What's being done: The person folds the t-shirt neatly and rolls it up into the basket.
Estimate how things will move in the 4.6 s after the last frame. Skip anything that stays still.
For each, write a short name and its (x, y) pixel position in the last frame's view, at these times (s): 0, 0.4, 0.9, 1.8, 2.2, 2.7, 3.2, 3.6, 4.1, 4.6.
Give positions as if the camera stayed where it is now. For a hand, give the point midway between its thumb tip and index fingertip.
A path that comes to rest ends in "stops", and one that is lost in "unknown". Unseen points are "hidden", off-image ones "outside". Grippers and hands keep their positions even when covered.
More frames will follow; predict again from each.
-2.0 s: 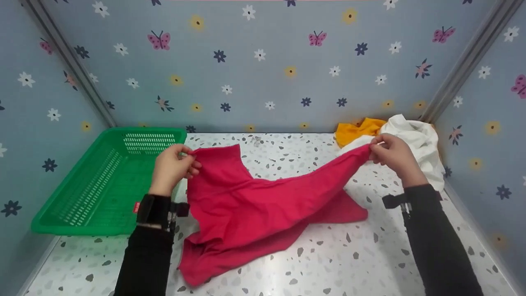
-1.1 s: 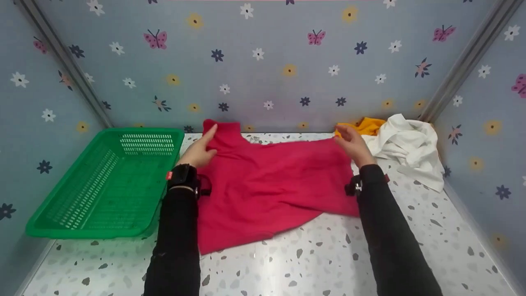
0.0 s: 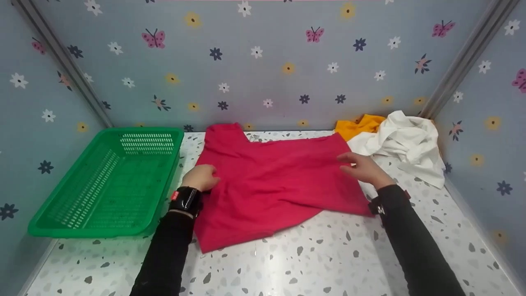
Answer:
left hand: (212, 172) (213, 195) (216, 206) (218, 238) (217, 235) (212, 234) (202, 231) (203, 233) (201, 237) (193, 242)
right hand: (333, 160) (337, 175) (337, 193) (346, 208) (345, 206) (348, 200) (351, 195) (351, 206) (352, 212) (364, 226)

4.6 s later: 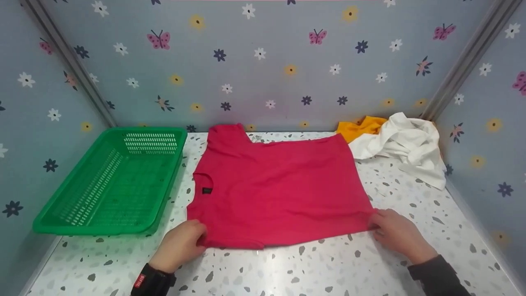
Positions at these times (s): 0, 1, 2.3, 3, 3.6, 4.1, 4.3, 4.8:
left hand: (196, 240) (196, 240) (225, 166) (222, 190) (212, 201) (212, 198) stops

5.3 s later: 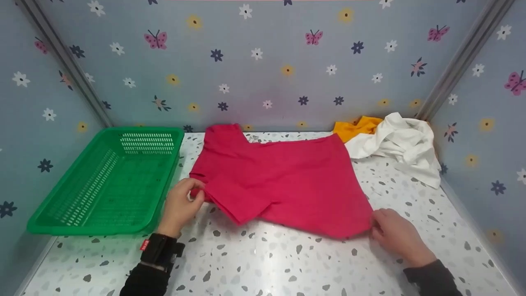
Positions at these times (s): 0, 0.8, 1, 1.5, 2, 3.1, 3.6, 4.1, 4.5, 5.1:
red t-shirt: (278, 183) (276, 185) (276, 187) (274, 192) (274, 192) (273, 184) stops
left hand: (197, 186) (179, 179) (174, 183) (161, 196) (155, 199) (171, 162) (184, 151) (192, 154) (194, 157) (194, 158)
right hand: (367, 223) (371, 210) (371, 213) (370, 228) (369, 229) (363, 190) (356, 183) (354, 183) stops

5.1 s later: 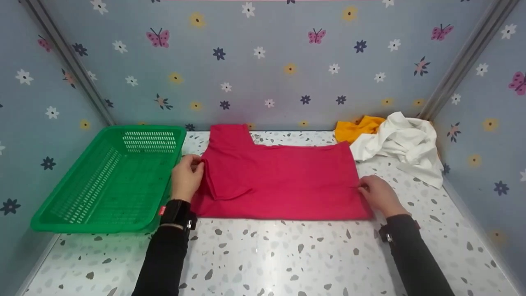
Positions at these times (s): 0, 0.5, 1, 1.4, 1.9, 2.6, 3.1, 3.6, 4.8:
left hand: (197, 157) (197, 159) (204, 178) (212, 191) (214, 182) (225, 159) (219, 177) (197, 203) (183, 213)
right hand: (352, 184) (353, 187) (354, 190) (349, 203) (347, 209) (346, 209) (347, 209) (352, 214) (357, 214)

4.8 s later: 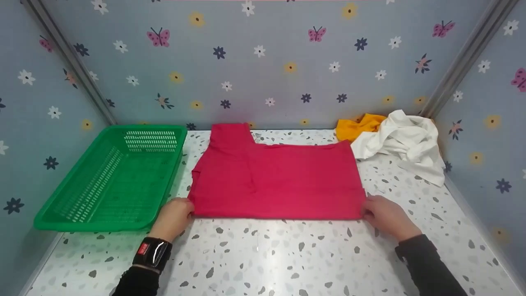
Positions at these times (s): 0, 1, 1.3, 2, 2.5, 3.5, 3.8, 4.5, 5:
red t-shirt: (275, 179) (274, 200) (274, 205) (274, 210) stops
left hand: (184, 211) (176, 238) (175, 244) (173, 252) (178, 254) (198, 238) stops
right hand: (358, 212) (367, 237) (369, 244) (372, 249) (371, 250) (354, 167) (350, 164) stops

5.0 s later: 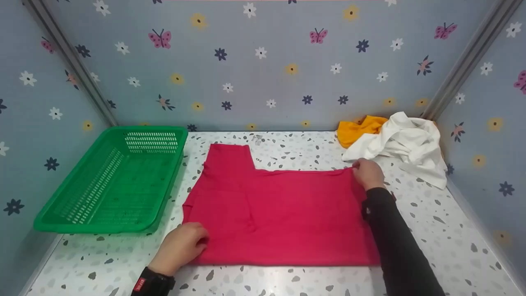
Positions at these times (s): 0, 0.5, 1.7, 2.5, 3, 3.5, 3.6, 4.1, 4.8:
left hand: (201, 240) (202, 217) (201, 170) (204, 175) (205, 176) (214, 195) (215, 199) (204, 190) (188, 184)
right hand: (348, 164) (353, 160) (365, 184) (365, 189) (365, 190) (364, 191) (364, 191) (363, 192) (360, 194)

